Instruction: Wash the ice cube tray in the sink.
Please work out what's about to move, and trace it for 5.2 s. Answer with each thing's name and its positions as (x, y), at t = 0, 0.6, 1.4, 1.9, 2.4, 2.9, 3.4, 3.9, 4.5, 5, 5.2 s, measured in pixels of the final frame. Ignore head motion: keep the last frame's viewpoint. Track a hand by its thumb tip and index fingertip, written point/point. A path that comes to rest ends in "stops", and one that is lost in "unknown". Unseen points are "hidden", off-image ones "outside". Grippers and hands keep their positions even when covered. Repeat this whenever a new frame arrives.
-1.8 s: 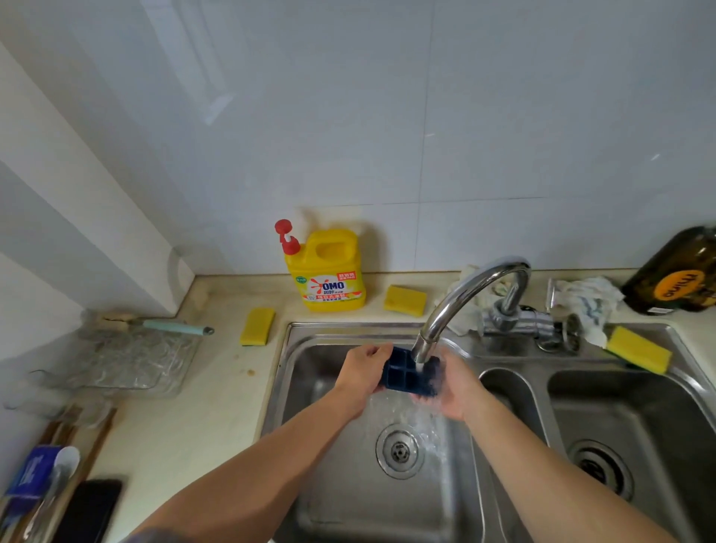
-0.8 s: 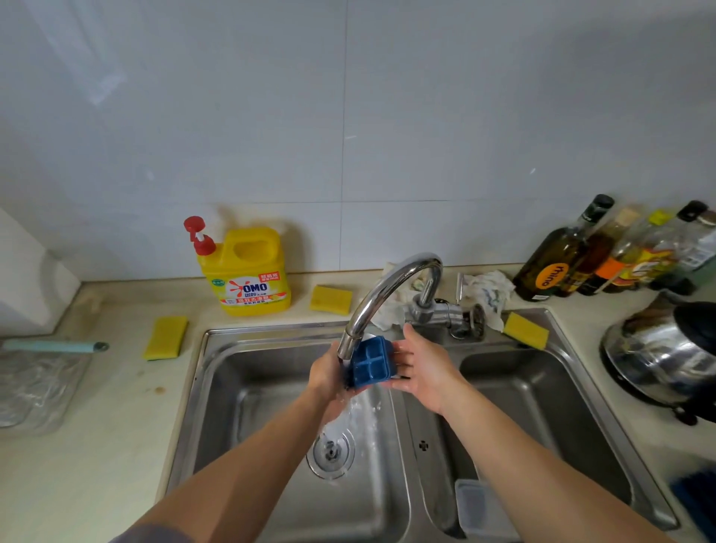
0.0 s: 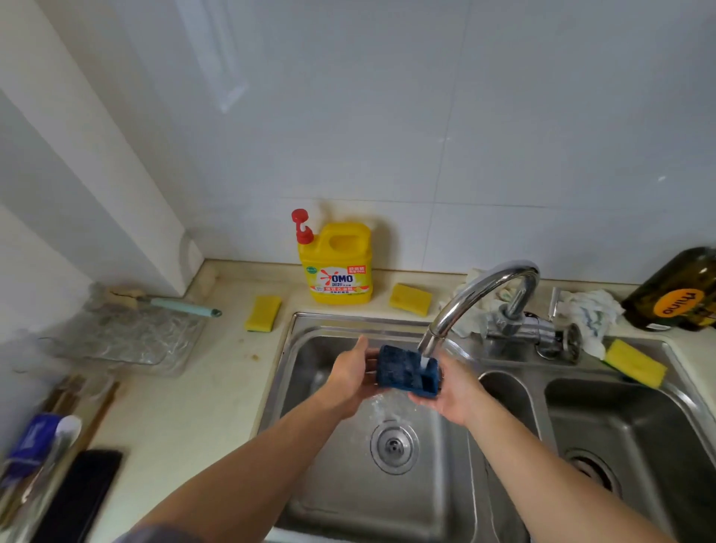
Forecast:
blue ice cube tray: (407, 372) (418, 372) (422, 367) (416, 376) (434, 382) (436, 381) (424, 377) (438, 382) (480, 405) (574, 447) (707, 390)
left hand: (364, 338)/(387, 357) (374, 339)/(395, 357) (372, 332)/(410, 353) (385, 353)/(401, 360) (385, 346)/(411, 367) (397, 358)/(415, 370) (397, 358)/(412, 370) (415, 352)/(425, 360) (415, 415)/(412, 424) (483, 417)/(475, 416) (495, 424)/(487, 421)
right hand: (428, 353)/(416, 362) (444, 349)/(430, 361) (461, 344)/(444, 356) (459, 348)/(439, 365) (463, 354)/(446, 370) (467, 353)/(449, 371) (459, 355)/(442, 375) (455, 362)/(442, 380) (475, 422)/(491, 403) (558, 451)/(572, 430) (663, 404)/(681, 375)

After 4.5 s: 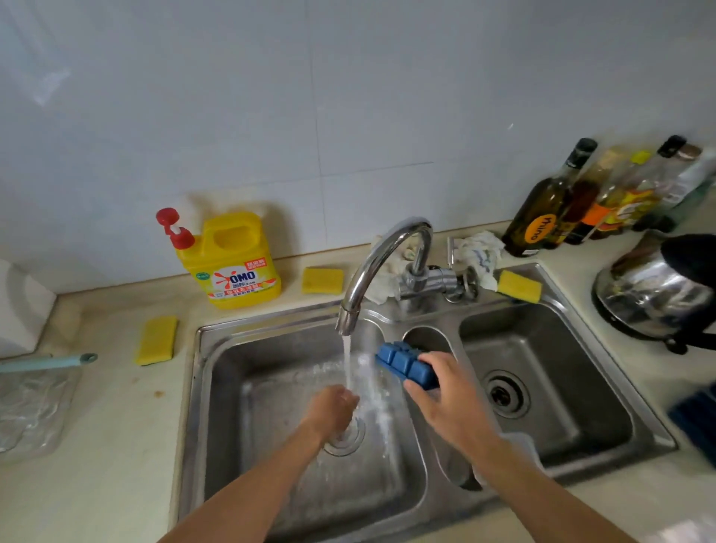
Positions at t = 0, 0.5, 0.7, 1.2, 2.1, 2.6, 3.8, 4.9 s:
blue ice cube tray: (406, 365) (474, 373) (533, 292) (582, 317) (674, 358) (708, 410) (713, 423) (713, 423)
blue ice cube tray: hidden outside outside outside outside outside (634, 365) (386, 370)
clear plastic tray lid: hidden outside outside outside outside outside (618, 358) (380, 367)
left hand: (353, 393)/(351, 403) (413, 373)/(407, 375) (424, 377)/(417, 376) (470, 394)/(455, 388) (631, 345)/(637, 346) (676, 392)/(676, 389) (641, 359)/(663, 369) (362, 353)/(388, 364)
right hand: (406, 382)/(416, 359) (478, 383)/(485, 360) (545, 317)/(553, 288) (590, 345)/(594, 319) outside/(709, 368) outside (711, 398)/(690, 339) (417, 399)/(400, 362)

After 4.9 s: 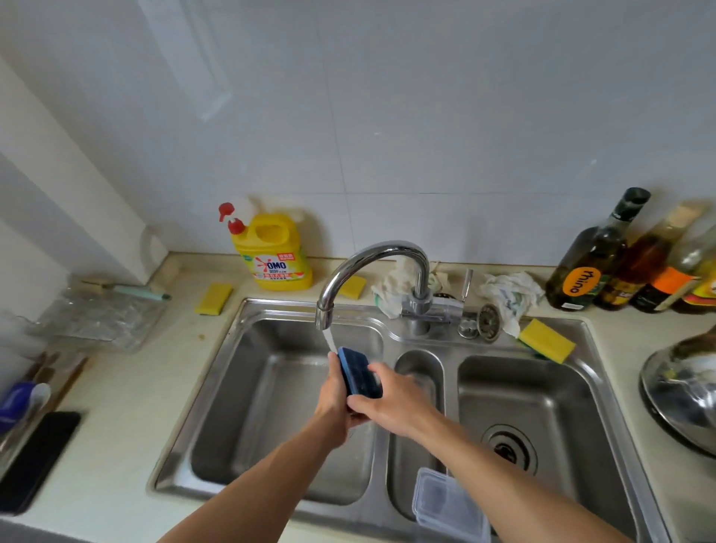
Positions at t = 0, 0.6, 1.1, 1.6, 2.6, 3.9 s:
blue ice cube tray: (358, 374) (319, 360) (339, 350) (338, 354) (345, 364) (340, 340)
clear plastic tray lid: (361, 372) (377, 334) (407, 372) (447, 469) (451, 504) (451, 504)
left hand: (334, 350)/(362, 369) (307, 327)/(320, 355) (334, 324)/(347, 335) (341, 335)/(336, 339) (327, 353)/(336, 357) (329, 352)/(339, 343)
right hand: (347, 398)/(362, 368) (362, 337)/(367, 340) (380, 398)/(413, 369) (459, 498)/(449, 443) (395, 424)/(417, 389) (346, 343)/(348, 319)

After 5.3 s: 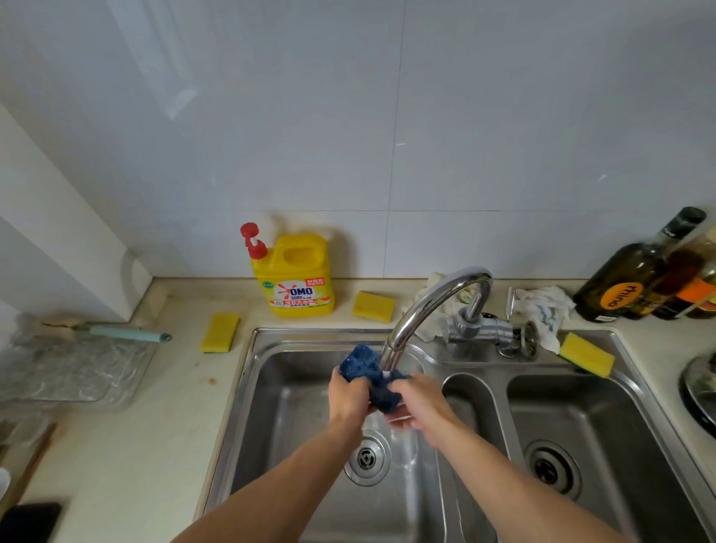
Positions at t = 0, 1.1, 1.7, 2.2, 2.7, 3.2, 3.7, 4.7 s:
blue ice cube tray: (371, 377) (388, 390) (393, 378) (380, 387) (376, 381) (405, 373) (390, 375) (398, 370)
left hand: (368, 390)/(363, 367) (385, 390)/(390, 373) (382, 397)/(396, 377) (357, 383)/(378, 366) (344, 367)/(378, 376) (352, 354)/(398, 366) (339, 350)/(381, 367) (366, 346)/(390, 357)
right hand: (389, 387)/(386, 385) (398, 383)/(399, 391) (402, 376)/(404, 353) (400, 386)/(391, 387) (394, 376)/(389, 362) (421, 372)/(418, 351) (410, 376)/(405, 361) (422, 351)/(414, 352)

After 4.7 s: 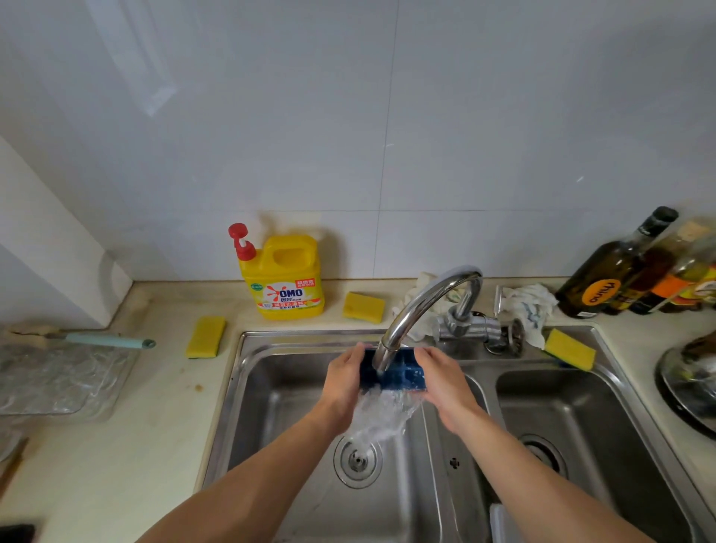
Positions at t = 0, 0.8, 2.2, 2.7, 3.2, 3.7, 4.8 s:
blue ice cube tray: (392, 369) (399, 382) (367, 372) (390, 372) (382, 376) (364, 378) (395, 383)
left hand: (359, 346)/(384, 357) (370, 374)/(393, 386) (336, 363)/(344, 364) (359, 370)/(380, 373) (353, 365)/(364, 373) (337, 361)/(338, 353) (365, 377)/(382, 378)
right hand: (415, 350)/(407, 351) (424, 360)/(420, 364) (394, 353)/(382, 357) (416, 353)/(412, 356) (406, 360)/(403, 363) (384, 367)/(377, 378) (418, 378)/(420, 363)

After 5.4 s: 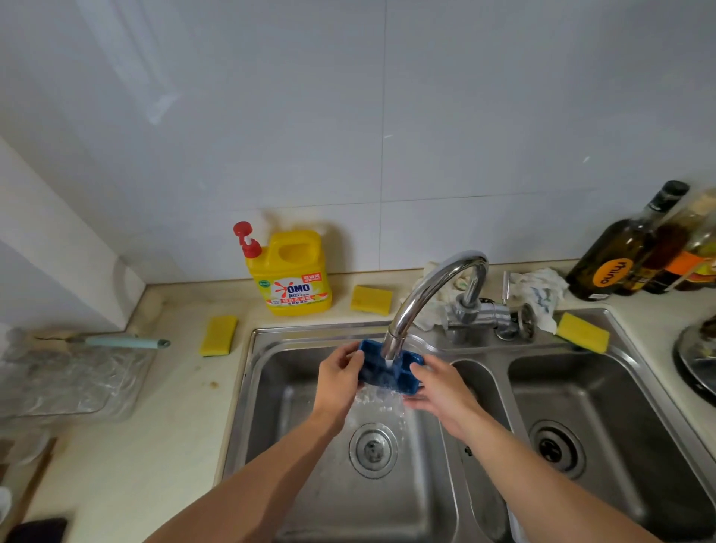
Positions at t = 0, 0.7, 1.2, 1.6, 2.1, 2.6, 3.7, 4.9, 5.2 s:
blue ice cube tray: (390, 367) (394, 381) (411, 396) (442, 395) (532, 412) (635, 456) outside outside outside
left hand: (360, 353)/(368, 345) (365, 368)/(377, 368) (376, 394)/(384, 401) (392, 402)/(393, 411) (443, 407)/(443, 410) (520, 434)/(519, 435) (674, 420)/(685, 412) outside outside
right hand: (410, 367)/(404, 360) (418, 352)/(400, 391) (417, 394)/(418, 397) (441, 412)/(451, 382) (532, 428)/(546, 394) (634, 473)/(641, 435) outside outside outside

